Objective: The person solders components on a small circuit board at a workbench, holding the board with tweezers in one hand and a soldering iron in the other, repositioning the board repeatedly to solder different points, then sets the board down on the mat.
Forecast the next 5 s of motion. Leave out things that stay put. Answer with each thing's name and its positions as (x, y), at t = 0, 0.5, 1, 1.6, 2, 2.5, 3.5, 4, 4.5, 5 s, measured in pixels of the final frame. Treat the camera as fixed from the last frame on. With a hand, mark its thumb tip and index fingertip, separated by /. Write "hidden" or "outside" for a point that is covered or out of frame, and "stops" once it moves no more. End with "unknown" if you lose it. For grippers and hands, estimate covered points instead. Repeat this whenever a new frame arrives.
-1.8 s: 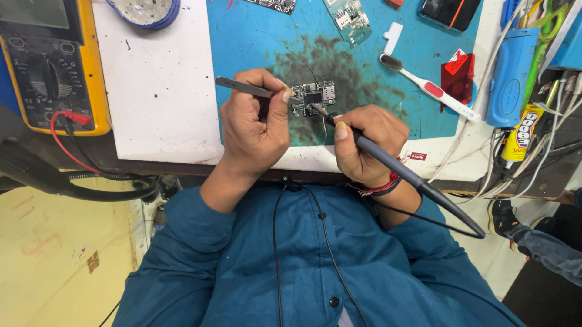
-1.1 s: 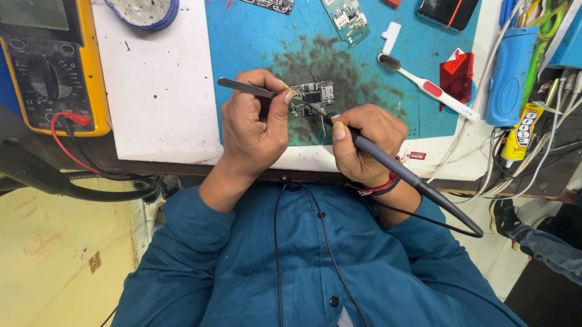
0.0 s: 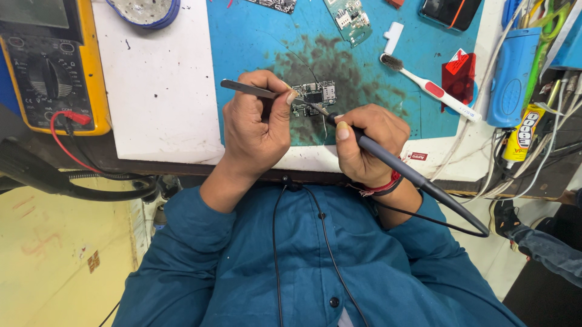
metal tweezers: (262, 93) (258, 91) (256, 92) (256, 92) (258, 91) (257, 91) (257, 92) (248, 90) (234, 135) (252, 98)
gray soldering iron: (387, 158) (387, 159) (386, 161) (386, 161) (387, 162) (387, 163) (386, 161) (348, 139) (337, 131) (381, 163)
left hand: (292, 90)/(280, 84) (288, 90)/(276, 85) (286, 90)/(272, 83) (285, 90)/(274, 84) (286, 89)/(275, 83) (285, 89)/(274, 83) (285, 89)/(274, 83) (276, 87)/(264, 81) (260, 120)/(249, 113) (282, 92)/(271, 88)
right hand: (340, 121)/(346, 122) (339, 121)/(345, 123) (338, 122)/(344, 123) (339, 122)/(344, 123) (339, 123)/(345, 125) (337, 123)/(343, 127) (338, 123)/(344, 125) (331, 113)/(335, 88) (310, 110)/(332, 82) (334, 121)/(338, 121)

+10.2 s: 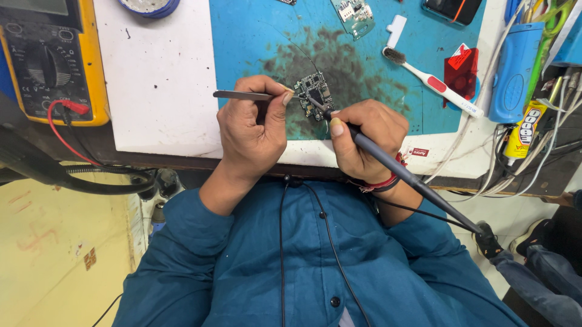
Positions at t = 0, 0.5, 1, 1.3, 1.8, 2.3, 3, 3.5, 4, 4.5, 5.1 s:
right hand: (335, 117)/(341, 118) (335, 116)/(341, 116) (336, 117)/(343, 118) (337, 117)/(344, 119) (336, 118)/(341, 120) (336, 119)/(343, 121) (335, 118)/(342, 120) (334, 119)/(342, 121) (334, 119)/(341, 121) (341, 118)/(359, 107) (332, 117)/(341, 118)

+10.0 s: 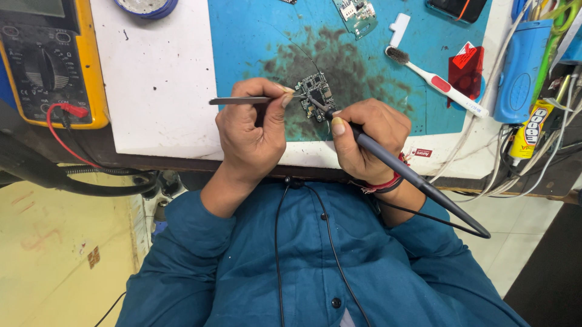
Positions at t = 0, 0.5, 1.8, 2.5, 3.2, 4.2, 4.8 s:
gray soldering iron: (389, 159) (389, 160) (384, 161) (397, 159) (389, 153) (352, 150) (403, 150)
small black circuit board: (316, 96) (316, 96) (316, 96) (316, 96) (316, 96) (302, 103) (303, 102)
right hand: (335, 115)/(342, 117) (335, 114)/(343, 118) (333, 114)/(342, 119) (342, 113)/(348, 112) (337, 107)/(345, 114) (323, 105)/(330, 81) (344, 110)/(349, 110)

